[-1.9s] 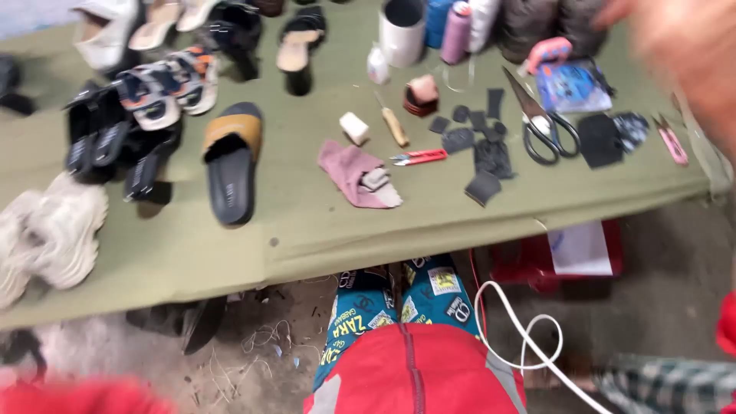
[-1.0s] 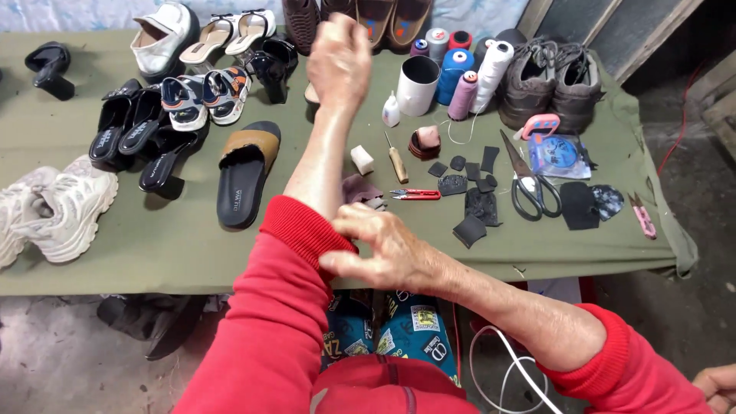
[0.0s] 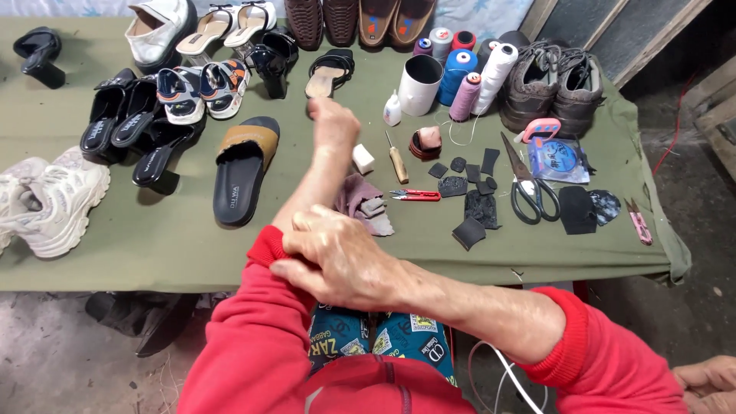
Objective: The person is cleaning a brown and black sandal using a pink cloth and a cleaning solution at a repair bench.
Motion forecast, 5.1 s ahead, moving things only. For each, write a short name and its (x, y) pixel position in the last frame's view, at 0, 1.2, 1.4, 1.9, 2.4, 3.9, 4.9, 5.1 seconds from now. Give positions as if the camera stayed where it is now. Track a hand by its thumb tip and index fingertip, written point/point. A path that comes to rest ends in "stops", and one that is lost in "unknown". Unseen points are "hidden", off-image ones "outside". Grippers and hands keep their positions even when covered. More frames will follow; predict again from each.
brown and black slide sandal: (244, 169) (244, 169) (244, 169) (244, 169) (244, 169) (244, 169) (249, 139) (288, 171)
pink cloth: (363, 204) (363, 204) (363, 204) (363, 204) (363, 204) (363, 204) (363, 173) (358, 161)
left hand: (333, 119)/(332, 116) (244, 71)/(256, 68) (244, 72)/(257, 67) (317, 55)/(328, 61) (544, 199)/(561, 205) (281, 83)/(287, 94) (269, 155)/(269, 159) (294, 176)/(305, 173)
right hand: (271, 264)/(298, 258) (319, 277)/(313, 261) (326, 256)/(307, 241) (389, 163)/(388, 144) (592, 27)/(582, 27) (321, 203)/(312, 204) (385, 165)/(391, 157) (372, 160)/(375, 140)

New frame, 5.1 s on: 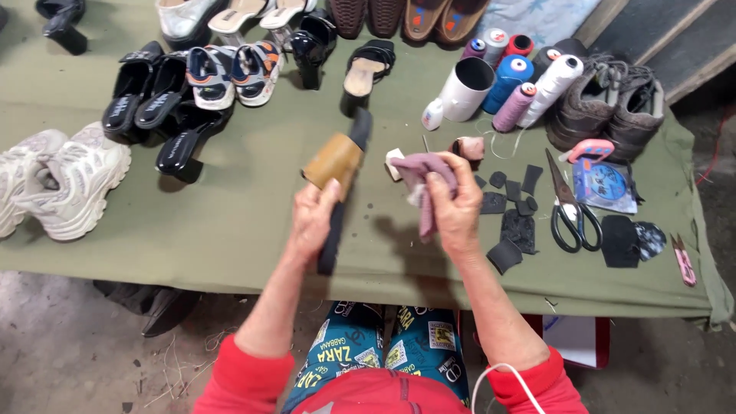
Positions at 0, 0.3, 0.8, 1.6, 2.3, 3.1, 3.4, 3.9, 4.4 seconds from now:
brown and black slide sandal: (340, 184) (373, 211) (358, 207) (304, 160) (306, 165) (306, 165) (309, 164) (319, 159) (331, 165)
pink cloth: (423, 184) (398, 198) (395, 182) (418, 225) stops
left hand: (335, 181)/(346, 178) (370, 212)/(381, 215) (384, 236)/(372, 235) (336, 165)/(328, 166) (337, 161)/(332, 160) (335, 166)/(330, 165) (339, 165)/(334, 164) (345, 154)/(340, 151) (348, 154)/(338, 151)
right hand: (424, 175)/(429, 154) (383, 216)/(377, 200) (401, 196)/(387, 189) (344, 231)/(341, 212) (267, 291)/(298, 287) (296, 274)/(303, 261) (296, 288)/(312, 291) (320, 301)/(328, 296) (330, 321)/(331, 310)

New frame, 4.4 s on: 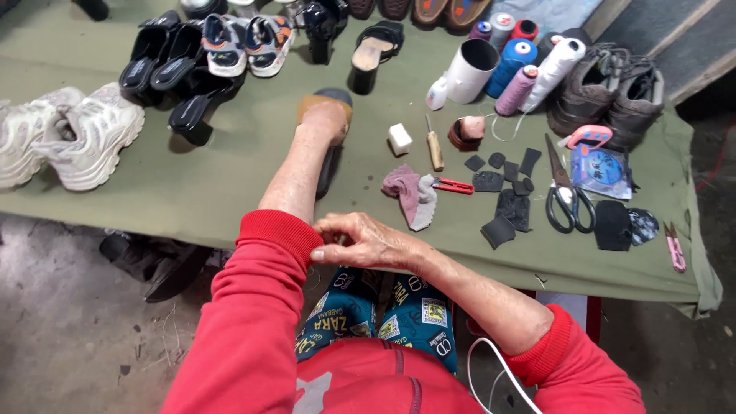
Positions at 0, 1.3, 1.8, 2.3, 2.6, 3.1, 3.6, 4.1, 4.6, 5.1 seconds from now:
brown and black slide sandal: (329, 136) (340, 157) (340, 157) (340, 157) (340, 156) (347, 174) (348, 159) (332, 167) (336, 163) (341, 167)
pink cloth: (409, 194) (409, 194) (409, 194) (394, 179) (398, 190) (358, 156) (409, 138) (412, 154) (423, 159) (449, 153)
left hand: (347, 127)/(337, 124) (233, 52)/(246, 47) (216, 68)/(240, 64) (360, 171)/(351, 156) (379, 151)/(359, 157) (343, 154)/(356, 154) (369, 180)/(355, 200) (363, 193)/(349, 191) (346, 143)/(343, 150) (352, 155)/(349, 147)
right hand: (310, 258)/(313, 252) (311, 251)/(298, 214) (313, 266)/(283, 215) (401, 199)/(391, 184) (405, 195)/(405, 182) (359, 162)/(357, 148) (413, 143)/(416, 128) (418, 148)/(427, 129) (430, 137)/(434, 134) (447, 141)/(456, 125)

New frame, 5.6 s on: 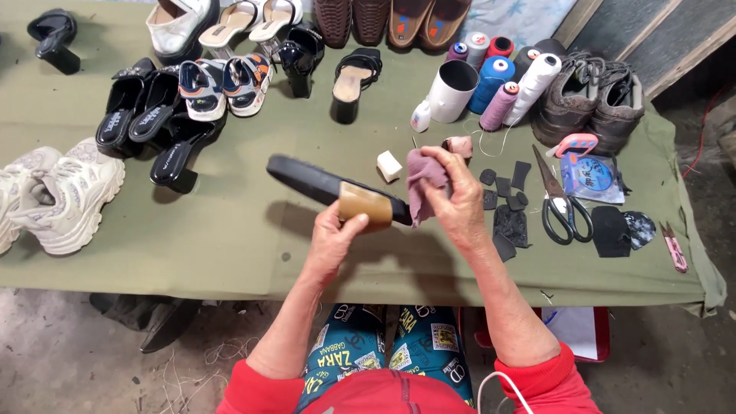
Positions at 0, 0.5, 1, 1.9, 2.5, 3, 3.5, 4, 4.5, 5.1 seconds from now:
brown and black slide sandal: (343, 195) (357, 195) (373, 210) (345, 198) (340, 204) (337, 199) (351, 211) (343, 215) (333, 212) (329, 206)
pink cloth: (423, 181) (393, 201) (423, 170) (417, 203) (436, 206) (444, 204) (401, 196) (400, 204) (394, 196) (413, 229)
left hand: (367, 216)/(365, 200) (391, 243)/(385, 243) (391, 257)/(377, 261) (371, 228)/(374, 227) (339, 196)/(345, 187) (326, 195)/(328, 176) (363, 214)/(360, 188) (349, 211)/(345, 187) (355, 217)/(349, 187) (321, 198)/(312, 195)
right hand: (420, 183)/(422, 149) (386, 196)/(380, 178) (417, 169)/(416, 150) (413, 201)/(409, 174) (435, 203)/(428, 178) (445, 202)/(447, 177) (404, 200)/(406, 190) (408, 217)/(403, 203) (400, 205)/(399, 197) (413, 222)/(410, 207)

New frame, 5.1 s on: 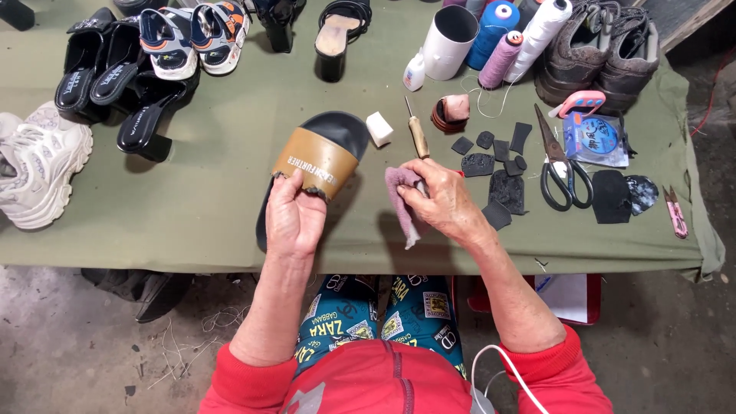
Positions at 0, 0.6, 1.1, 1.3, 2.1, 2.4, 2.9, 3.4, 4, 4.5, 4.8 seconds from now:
brown and black slide sandal: (311, 175) (303, 192) (302, 195) (314, 192) (314, 175) (282, 160) (280, 165) (302, 182) (267, 180) (267, 166) (267, 171)
pink cloth: (403, 198) (405, 197) (401, 209) (402, 205) (362, 225) (393, 207) (371, 191) (389, 196) stops
small white block: (378, 129) (378, 129) (378, 129) (378, 129) (378, 129) (378, 129) (378, 129) (375, 127) (370, 134) (363, 140) (363, 140)
left hand: (302, 166)/(292, 163) (294, 187)/(300, 180) (302, 171)/(312, 134) (305, 163)/(313, 139) (287, 149)/(287, 120) (247, 136)/(235, 114) (262, 140)/(263, 104) (300, 158)/(308, 119) (252, 151)/(278, 121) (243, 170)/(236, 164) (241, 133)/(257, 148)
right hand: (402, 190)/(399, 175) (405, 192)/(406, 172) (402, 204)/(403, 189) (404, 203)/(403, 183) (374, 229)/(363, 207) (402, 208)/(395, 188) (380, 185)/(386, 166) (388, 146)/(390, 124) (380, 153)/(385, 128) (439, 111)/(468, 85) (469, 90)/(487, 69)

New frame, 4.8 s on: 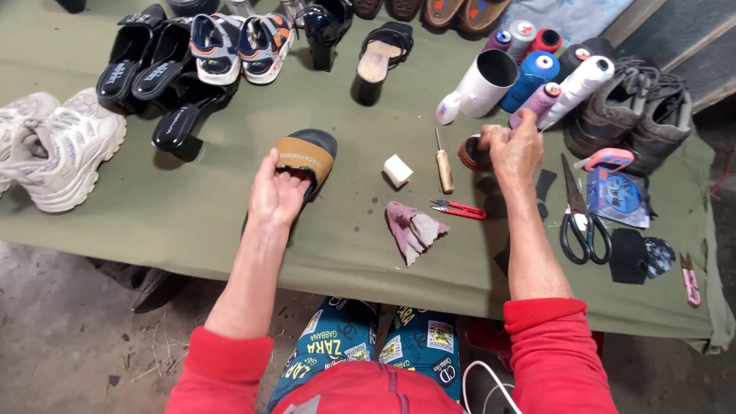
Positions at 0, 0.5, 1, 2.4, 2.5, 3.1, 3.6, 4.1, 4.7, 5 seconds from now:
brown and black slide sandal: (292, 184) (291, 182) (330, 215) (384, 244) (390, 251) (387, 242) (399, 250) (368, 224) (361, 218) (365, 217)
stained pink polish sponge: (488, 140) (490, 147) (423, 169) (395, 207) (400, 182) (458, 158) (451, 169) (480, 179) (443, 201) (413, 221)
left hand: (274, 146)/(284, 159) (279, 161)/(289, 153) (358, 221)/(363, 217) (393, 291)/(388, 295) (394, 297)/(389, 303) (389, 303)/(375, 309) (390, 307)/(375, 308) (386, 269)/(382, 275) (376, 254)/(379, 256) (379, 256)/(381, 257)
right hand: (499, 132)/(520, 114) (501, 134)/(501, 122) (437, 173)/(443, 143) (395, 210)/(393, 185) (404, 189)/(402, 164) (456, 175)/(465, 133) (450, 177)/(447, 138) (470, 194)/(481, 158) (437, 212)/(440, 182) (408, 230)/(408, 201)

